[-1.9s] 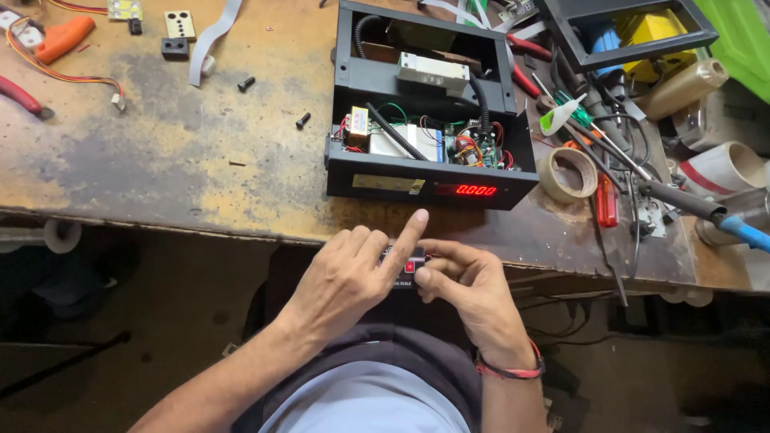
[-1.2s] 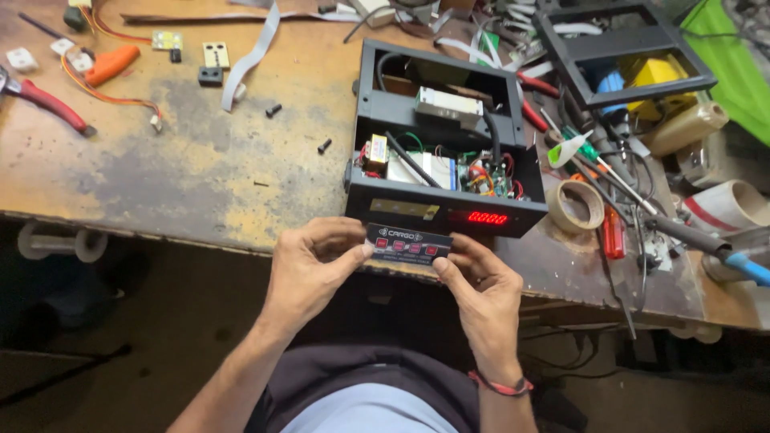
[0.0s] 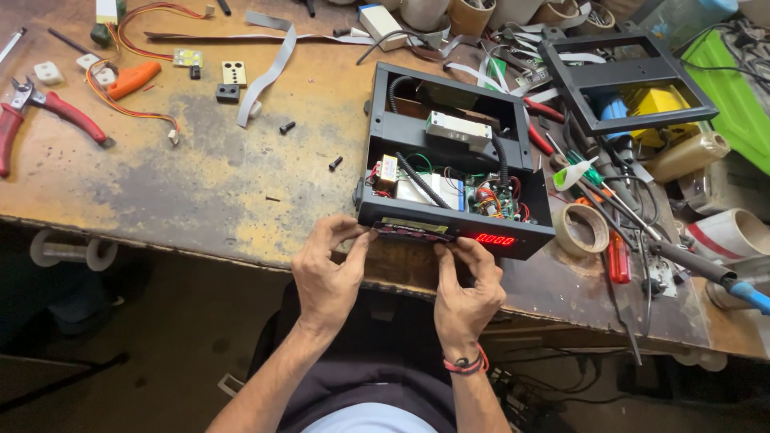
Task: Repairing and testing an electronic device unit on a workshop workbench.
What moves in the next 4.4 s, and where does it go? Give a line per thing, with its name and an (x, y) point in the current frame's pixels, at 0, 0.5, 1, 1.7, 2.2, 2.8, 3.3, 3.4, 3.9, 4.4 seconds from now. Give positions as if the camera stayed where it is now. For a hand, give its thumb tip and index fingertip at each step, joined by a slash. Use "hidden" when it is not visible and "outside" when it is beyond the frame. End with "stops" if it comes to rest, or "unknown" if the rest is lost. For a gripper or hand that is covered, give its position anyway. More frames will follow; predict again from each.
left hand: (363, 235)/(352, 221) (369, 230)/(354, 221) (367, 229)/(352, 221) (365, 231)/(357, 221) (367, 230)/(357, 221) (398, 225)/(365, 177) (392, 225)/(373, 187) (405, 228)/(372, 182) (361, 223)/(377, 182) (370, 169)/(368, 177)
right hand: (443, 248)/(461, 240) (444, 244)/(461, 241) (444, 243)/(457, 242) (443, 241)/(454, 243) (443, 241)/(456, 244) (421, 230)/(469, 198) (443, 226)/(449, 201) (430, 242)/(449, 200) (451, 241)/(455, 206) (388, 296)/(376, 226)

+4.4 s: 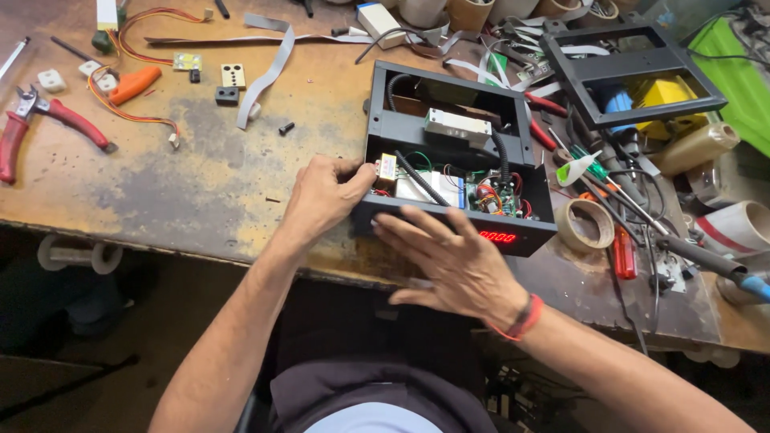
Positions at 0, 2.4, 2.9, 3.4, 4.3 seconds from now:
left hand: (371, 166)/(369, 174) (357, 192)/(360, 182) (339, 212)/(347, 204) (342, 227)/(347, 214) (383, 259)/(388, 215)

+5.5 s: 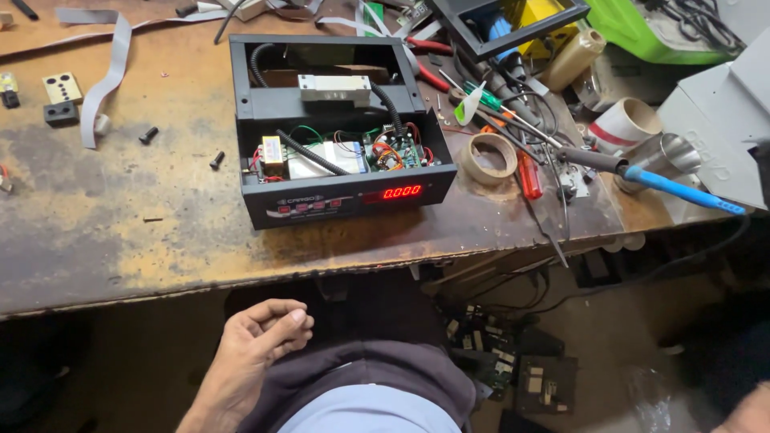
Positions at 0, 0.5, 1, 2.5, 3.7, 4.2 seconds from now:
flat black metal plate: hidden outside (752, 208) (577, 78) (523, 38) (487, 66)
left hand: (296, 317)/(305, 313) (285, 316)/(292, 310) (285, 315)/(290, 315) (279, 323)/(285, 317) (285, 327)/(289, 324) (279, 323)/(282, 317)

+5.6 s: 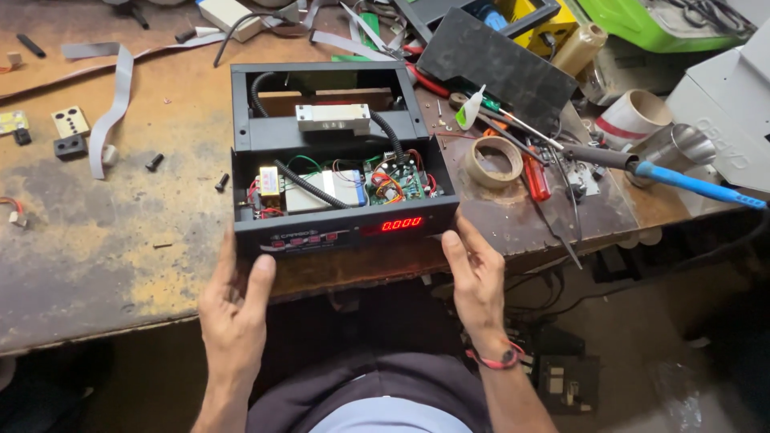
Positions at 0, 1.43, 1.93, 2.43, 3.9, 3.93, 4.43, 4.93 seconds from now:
left hand: (266, 257)/(236, 217) (359, 325)/(294, 247) (304, 310)/(251, 262) (288, 312)/(241, 274) (295, 244)/(250, 191) (293, 245)/(250, 191) (281, 246)/(247, 201) (282, 250)/(240, 204)
right hand: (450, 233)/(451, 204) (510, 352)/(514, 311) unknown

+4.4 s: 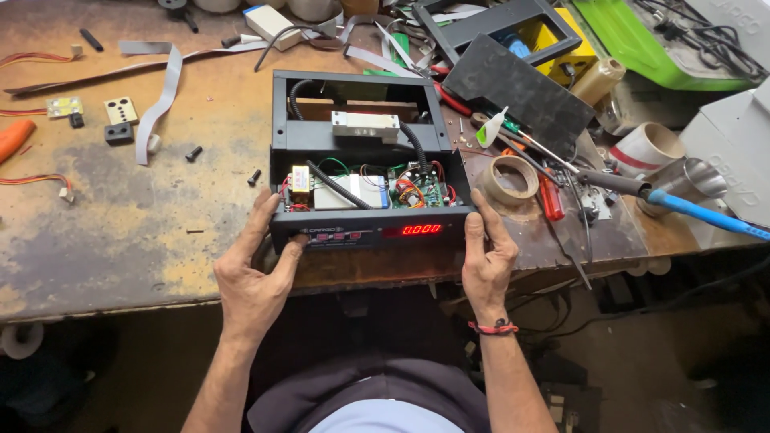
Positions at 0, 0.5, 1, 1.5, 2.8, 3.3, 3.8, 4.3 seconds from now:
left hand: (302, 242)/(275, 196) (303, 246)/(269, 198) (341, 216)/(282, 159) (309, 217)/(279, 152) (331, 267)/(284, 204) (325, 277)/(277, 213) (325, 283)/(279, 218) (330, 279)/(283, 215)
right hand: (472, 215)/(476, 191) (475, 216)/(479, 192) (419, 184)/(449, 145) (453, 215)/(465, 160) (651, 374)/(617, 313) (706, 359)/(671, 328) (472, 320)/(476, 306) (482, 272)/(483, 266)

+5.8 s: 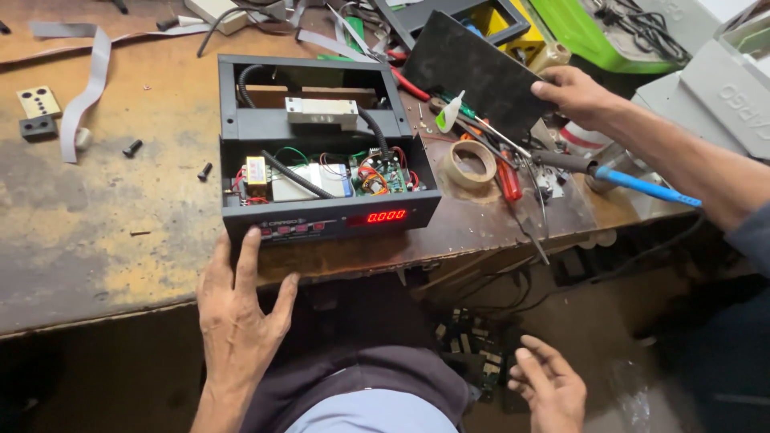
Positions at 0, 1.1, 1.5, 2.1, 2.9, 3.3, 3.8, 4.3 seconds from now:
left hand: (293, 280)/(249, 228) (322, 302)/(330, 300) (379, 249)/(392, 253) (368, 259)/(369, 273) (341, 295)/(365, 287) (352, 286)/(366, 296) (341, 293)/(371, 290) (334, 282)/(351, 292)
right hand: (525, 353)/(526, 342) (460, 212)/(459, 208) (459, 204)/(456, 204) (387, 281)/(387, 267) (333, 307)/(338, 271) (333, 308)/(339, 291) (329, 303)/(331, 280) (332, 296)/(343, 281)

